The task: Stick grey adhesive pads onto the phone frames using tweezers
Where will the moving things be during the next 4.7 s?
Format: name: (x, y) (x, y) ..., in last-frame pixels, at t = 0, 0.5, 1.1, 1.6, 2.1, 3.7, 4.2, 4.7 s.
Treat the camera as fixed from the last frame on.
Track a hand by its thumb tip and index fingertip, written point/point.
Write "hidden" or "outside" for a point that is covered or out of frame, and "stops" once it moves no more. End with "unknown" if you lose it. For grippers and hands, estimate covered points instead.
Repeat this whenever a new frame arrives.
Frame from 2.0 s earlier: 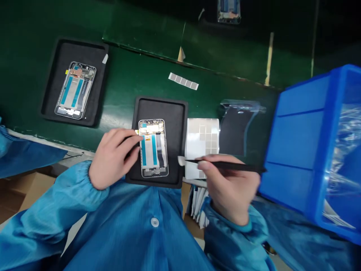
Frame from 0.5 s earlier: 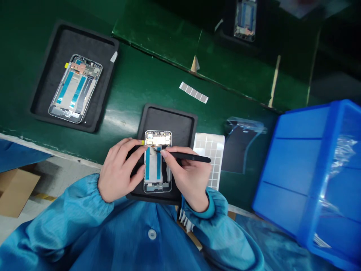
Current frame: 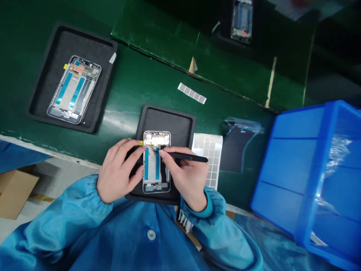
black tweezers: (182, 156) (182, 156) (180, 155) (207, 174) (199, 181) (260, 207) (252, 204) (255, 202)
black tray with phone frame: (161, 156) (161, 156) (161, 157) (162, 159) (165, 164) (72, 93) hidden hidden
black tray with phone frame: (242, 20) (242, 20) (242, 20) (242, 20) (242, 20) outside (215, 31) (157, 65)
left hand: (141, 165)/(146, 147) (143, 166)/(148, 149) (145, 167)/(152, 151) (146, 166)/(154, 148) (144, 165)/(150, 154) (240, 47)/(239, 33) unknown
right hand: (162, 151)/(164, 150) (162, 151)/(164, 149) (162, 151)/(163, 149) (182, 164)/(185, 162) (180, 171)/(183, 168) (249, 197)/(243, 192) (243, 194)/(240, 191) (242, 192)/(240, 187)

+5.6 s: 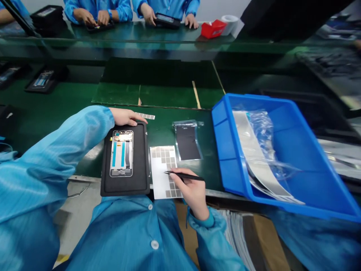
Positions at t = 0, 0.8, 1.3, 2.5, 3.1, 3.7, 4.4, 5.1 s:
black tweezers: (184, 175) (192, 188) (190, 189) (173, 180) (159, 175) (151, 167) (137, 143) (135, 142)
black tray with phone frame: (125, 158) (124, 149) (124, 149) (124, 149) (124, 149) (124, 152) (126, 155) (127, 155)
white sheet of grey pads: (165, 172) (163, 164) (162, 164) (162, 158) stops
small grey adhesive pad: hidden (173, 184) (172, 184) (147, 178) (136, 174) (130, 167) (121, 147) (120, 146)
left hand: (136, 125)/(145, 123) (163, 177)/(174, 169) (163, 177)/(174, 170) (146, 175)/(148, 176) (134, 170)/(135, 172) (121, 165)/(123, 159) (119, 163)/(119, 156) (116, 156)/(117, 146)
right hand: (170, 173)/(171, 171) (179, 185)/(179, 183) (176, 187)/(176, 184) (157, 178)/(159, 177) (144, 174)/(146, 172) (139, 166)/(141, 164) (125, 144)/(129, 144) (124, 144)/(127, 144)

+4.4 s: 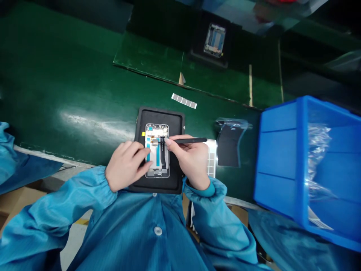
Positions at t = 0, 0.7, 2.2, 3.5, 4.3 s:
black tweezers: (183, 141) (180, 139) (179, 139) (189, 160) (186, 159)
left hand: (152, 162)/(151, 151) (147, 151)/(148, 137) (147, 151)/(148, 137) (148, 154)/(153, 141) (145, 151)/(145, 137)
right hand: (166, 139)/(169, 139) (162, 138)/(165, 137) (162, 138)/(164, 138) (172, 155)/(174, 153) (172, 155)/(174, 151)

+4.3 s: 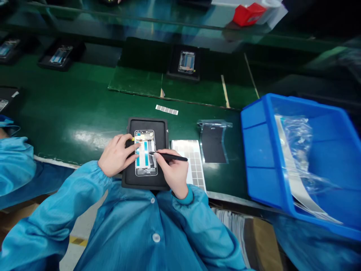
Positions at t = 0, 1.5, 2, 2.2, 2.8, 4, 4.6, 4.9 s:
black tweezers: (169, 156) (237, 133) (226, 140) (224, 139) (230, 137) (232, 138) (241, 137) (248, 160)
black tray with phone frame: (146, 153) (103, 127) (87, 118) stops
black tray with phone frame: (186, 62) (186, 62) (196, 57) (186, 65) (142, 103) (144, 140) stops
narrow strip of grey pads: (167, 110) (167, 110) (167, 110) (167, 110) (167, 110) hidden (188, 120) (187, 157)
left hand: (136, 152)/(136, 141) (123, 100)/(119, 97) (198, 76)/(191, 71) unknown
right hand: (157, 153)/(159, 151) (227, 129)/(224, 128) (228, 134)/(222, 133) (225, 133)/(220, 133) (225, 132)/(222, 129) (223, 131)/(220, 131) (231, 130)/(228, 130) (230, 152)/(230, 150)

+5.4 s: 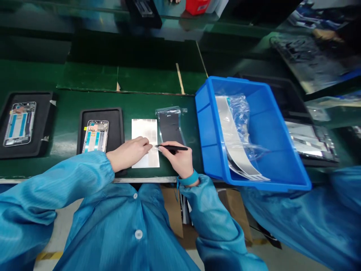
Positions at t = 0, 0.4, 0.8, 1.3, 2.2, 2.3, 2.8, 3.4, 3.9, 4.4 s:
black tweezers: (172, 148) (172, 147) (172, 147) (172, 147) (172, 147) (172, 147) (172, 147) (178, 149) (169, 154) (156, 157)
small grey adhesive pad: hidden hidden hidden hidden hidden hidden (155, 147) (155, 150) (144, 155) (131, 159)
left hand: (148, 151)/(149, 149) (147, 150)/(149, 149) (147, 150)/(149, 150) (147, 151)/(149, 149) (146, 151)/(149, 149) (146, 151)/(149, 149) (146, 151)/(149, 149) (147, 151)/(149, 148) (141, 154)/(142, 155) (130, 156)/(130, 158)
right hand: (160, 146)/(161, 145) (160, 146)/(161, 145) (160, 146)/(161, 144) (160, 147)/(161, 144) (160, 147)/(161, 145) (160, 147)/(161, 144) (160, 146)/(161, 144) (165, 147)/(167, 145) (155, 153)/(158, 150) (141, 157)/(144, 155)

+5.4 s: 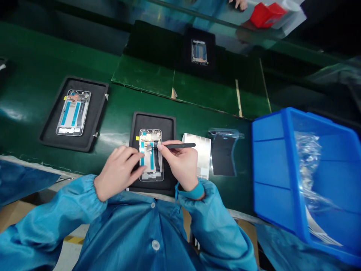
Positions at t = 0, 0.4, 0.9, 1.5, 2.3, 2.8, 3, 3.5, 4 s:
left hand: (146, 167)/(145, 157) (141, 156)/(141, 143) unknown

